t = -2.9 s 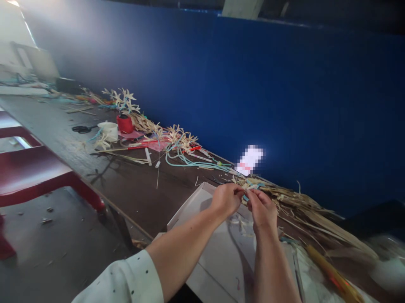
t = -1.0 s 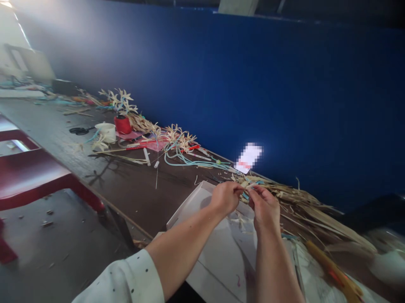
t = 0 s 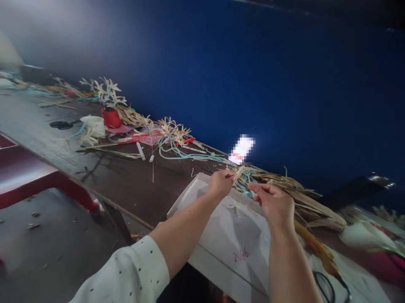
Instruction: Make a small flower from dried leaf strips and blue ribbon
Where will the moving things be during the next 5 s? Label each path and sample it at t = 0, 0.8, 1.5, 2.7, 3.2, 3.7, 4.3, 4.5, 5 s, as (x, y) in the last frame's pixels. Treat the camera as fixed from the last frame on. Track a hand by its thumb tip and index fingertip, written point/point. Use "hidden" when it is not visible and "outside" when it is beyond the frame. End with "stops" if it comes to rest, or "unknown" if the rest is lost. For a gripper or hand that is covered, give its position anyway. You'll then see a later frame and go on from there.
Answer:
small dried leaf flower piece: (237, 175) (239, 173) (239, 171) (241, 172) (239, 171) (230, 163) (244, 172) (244, 173) (248, 179)
short dried leaf strip: hidden (234, 205) (250, 185) (245, 179) (254, 178) (251, 178) (247, 178) (253, 178) hidden
left hand: (234, 177)/(236, 178) (235, 178)/(238, 178) (234, 175)/(236, 176) (240, 175)/(238, 175) (241, 173)/(238, 174) (234, 167)/(232, 167) (245, 177)/(242, 177) (245, 177)/(242, 177) (246, 180)/(245, 180)
right hand: (251, 183)/(253, 186) (237, 208)/(232, 204) (245, 191)/(245, 193) (246, 184)/(244, 180) (254, 183)/(254, 178) unknown

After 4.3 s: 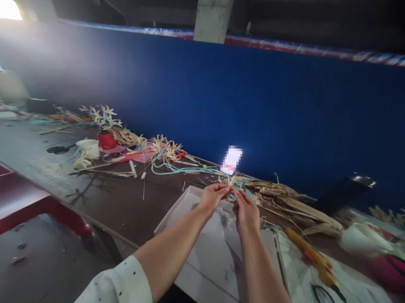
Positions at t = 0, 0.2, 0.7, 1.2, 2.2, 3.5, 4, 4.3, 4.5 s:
small dried leaf flower piece: (231, 183) (231, 183) (235, 188) (237, 189) (238, 189) (230, 188) (233, 189) stops
right hand: (235, 189)/(235, 188) (239, 189)/(239, 190) (240, 190)/(240, 191) (241, 190)/(241, 192) (240, 190)/(240, 192) (252, 194)/(255, 192) (340, 269)/(347, 284) (310, 256)/(315, 265) unknown

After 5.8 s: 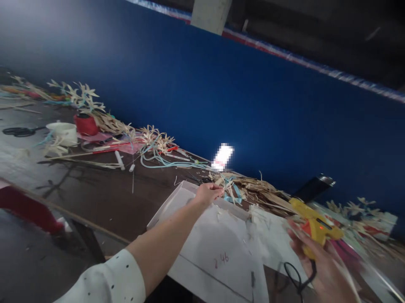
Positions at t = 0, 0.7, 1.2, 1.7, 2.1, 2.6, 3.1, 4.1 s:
small dried leaf flower piece: (225, 187) (219, 178) (216, 178) (219, 178) stops
yellow hot glue gun: (315, 223) (245, 193) (241, 195) (238, 196) stops
left hand: (226, 190)/(223, 190) (220, 181)/(218, 184) stops
right hand: (295, 232)/(301, 224) (237, 201)/(236, 196) unknown

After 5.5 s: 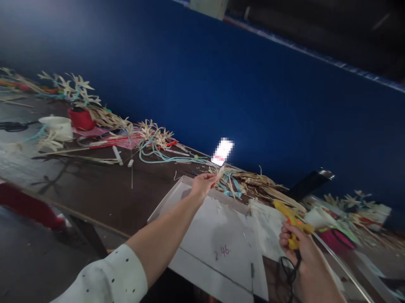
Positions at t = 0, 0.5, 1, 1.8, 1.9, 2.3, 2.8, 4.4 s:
yellow hot glue gun: (293, 221) (298, 207) (281, 188) (328, 218) (329, 227) (304, 237) (299, 240) (294, 238)
right hand: (282, 222)/(287, 223) (288, 210)/(289, 207) (274, 191)/(274, 190) (311, 222)/(313, 219) (314, 230)/(317, 227) (297, 239)/(300, 236) (292, 241)/(295, 238) (225, 179)/(227, 174)

